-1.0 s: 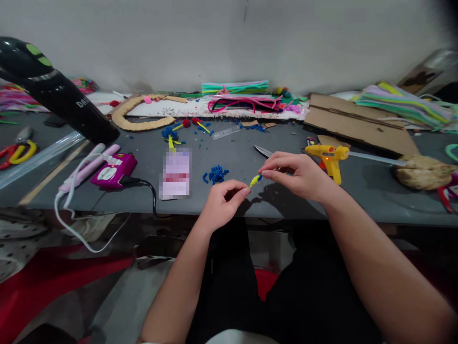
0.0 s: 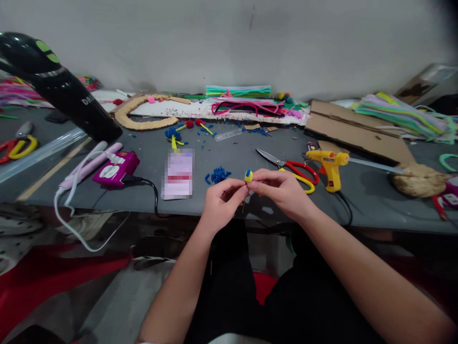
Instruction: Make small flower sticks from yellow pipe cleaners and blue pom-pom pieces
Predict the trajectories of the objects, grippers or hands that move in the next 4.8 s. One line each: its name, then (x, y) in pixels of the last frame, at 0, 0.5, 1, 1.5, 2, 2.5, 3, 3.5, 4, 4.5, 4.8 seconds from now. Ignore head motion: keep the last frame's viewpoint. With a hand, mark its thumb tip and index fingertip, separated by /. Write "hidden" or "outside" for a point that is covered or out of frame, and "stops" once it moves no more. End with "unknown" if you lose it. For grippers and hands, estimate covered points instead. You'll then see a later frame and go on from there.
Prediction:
yellow pipe cleaner flower stick with blue tip: (248, 177) (275, 153) (286, 137) (284, 138) (287, 144) (286, 146) (286, 147) (282, 142) stops
left hand: (251, 189)/(250, 188) (268, 167)/(266, 160) (292, 143)/(289, 142) (288, 148)/(283, 142) (291, 154)/(284, 148) (291, 156)/(285, 150) (291, 157)/(283, 151) (290, 151)/(281, 147) stops
right hand: (251, 188)/(247, 186) (273, 162)/(270, 166) (289, 146)/(283, 149) (298, 143)/(294, 141) (295, 147)/(293, 149) (293, 149)/(292, 150) (293, 151)/(291, 151) (299, 149)/(292, 141) (292, 157)/(286, 134) stops

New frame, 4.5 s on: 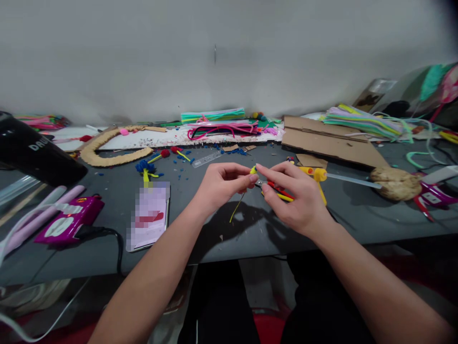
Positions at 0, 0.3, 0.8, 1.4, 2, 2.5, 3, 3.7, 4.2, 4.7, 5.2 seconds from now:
yellow pipe cleaner flower stick with blue tip: (253, 170) (253, 170) (249, 167) (247, 166) (226, 149) (244, 161) (256, 173) (201, 136) (217, 143) (224, 146) (228, 159)
left hand: (261, 179)/(256, 176) (260, 179)/(256, 176) (256, 176)/(252, 174) (254, 174)/(248, 173) (230, 156)/(228, 153) (248, 168)/(244, 163) (257, 181)/(256, 175) (206, 142)/(208, 142) (218, 149)/(219, 149) (225, 152)/(225, 152) (238, 160)/(230, 163)
right hand: (267, 187)/(255, 167) (268, 187)/(255, 168) (271, 183)/(262, 164) (272, 170)/(275, 177) (251, 198)/(257, 205) (261, 185)/(258, 185) (256, 182)/(256, 179) (256, 182)/(267, 199) (225, 194)/(224, 197) (215, 200)/(213, 203) (252, 188)/(254, 195)

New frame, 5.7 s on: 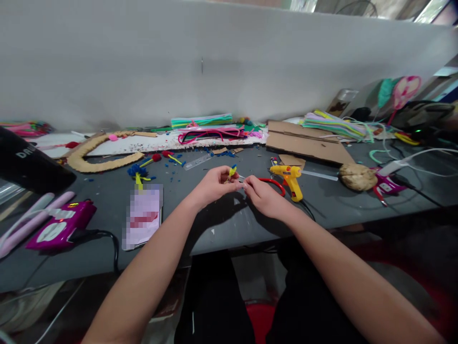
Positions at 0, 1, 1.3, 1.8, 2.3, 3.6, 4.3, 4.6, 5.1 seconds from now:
left hand: (243, 186)/(238, 179) (243, 181)/(237, 176) (244, 182)/(240, 174) (237, 169)/(239, 169) (239, 176)/(243, 175) (241, 180)/(239, 191) (235, 171)/(239, 178) stops
right hand: (243, 185)/(246, 190) (240, 182)/(240, 186) (240, 183)/(242, 187) (246, 178)/(252, 180) (245, 179)/(245, 178) (250, 173)/(249, 174) (253, 198)/(249, 196) (291, 194)/(292, 195) (279, 180)/(287, 186)

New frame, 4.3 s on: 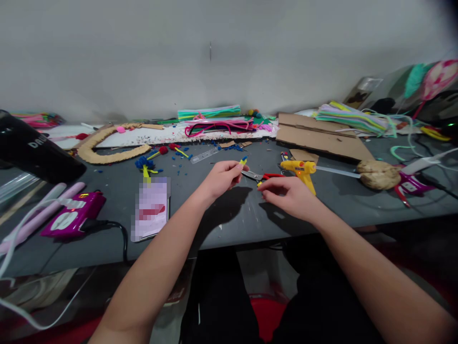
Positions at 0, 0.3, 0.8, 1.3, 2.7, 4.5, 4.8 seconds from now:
left hand: (245, 165)/(249, 172) (244, 164)/(249, 171) (246, 166)/(251, 171) (249, 164)/(252, 172) (253, 165)/(251, 179) stops
right hand: (264, 194)/(259, 192) (304, 191)/(305, 191) (291, 176)/(299, 182) (281, 180)/(284, 185) (281, 182)/(280, 182) (323, 186)/(325, 189) (323, 210)/(314, 205)

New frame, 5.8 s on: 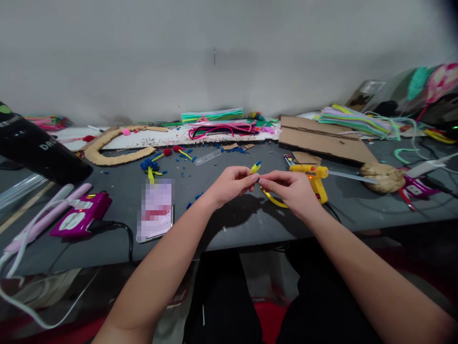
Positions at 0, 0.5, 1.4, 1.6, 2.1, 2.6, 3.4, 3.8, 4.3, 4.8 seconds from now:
yellow pipe cleaner flower stick with blue tip: (255, 168) (247, 159) (252, 162) (252, 163) (254, 165) (258, 172) stops
left hand: (263, 177)/(254, 186) (255, 165)/(245, 177) (260, 170)/(250, 181) (261, 170)/(251, 181) (259, 167)/(258, 180) (262, 172)/(257, 187) (264, 175)/(257, 191) (264, 175)/(257, 191) (263, 176)/(256, 192) (260, 176)/(255, 187)
right hand: (261, 184)/(259, 180) (282, 225)/(286, 236) (273, 178)/(268, 186) (262, 181)/(260, 174) (265, 173)/(265, 175) (268, 173)/(268, 174) (267, 173)/(267, 175) (267, 175)/(268, 175) (267, 176)/(268, 177) (273, 170)/(273, 175)

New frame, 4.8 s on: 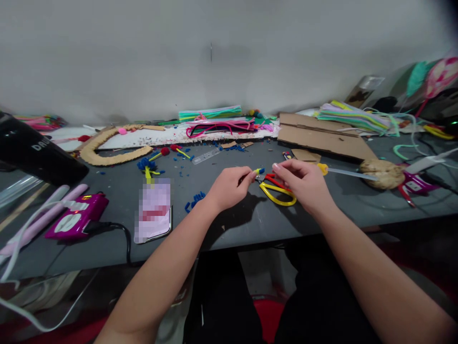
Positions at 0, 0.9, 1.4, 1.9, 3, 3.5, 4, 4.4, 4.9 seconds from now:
left hand: (259, 174)/(254, 186) (259, 179)/(260, 180) (259, 180)/(261, 181) (258, 180)/(260, 181) (257, 180)/(259, 180) (258, 176)/(258, 174) (257, 177)/(258, 177) stops
right hand: (272, 168)/(272, 173) (267, 179)/(264, 169) (264, 182)/(265, 173) (264, 181)/(266, 170) (263, 189)/(266, 169) (262, 187)/(264, 182) (270, 179)/(267, 173) (268, 179)/(263, 176) (271, 179)/(262, 178)

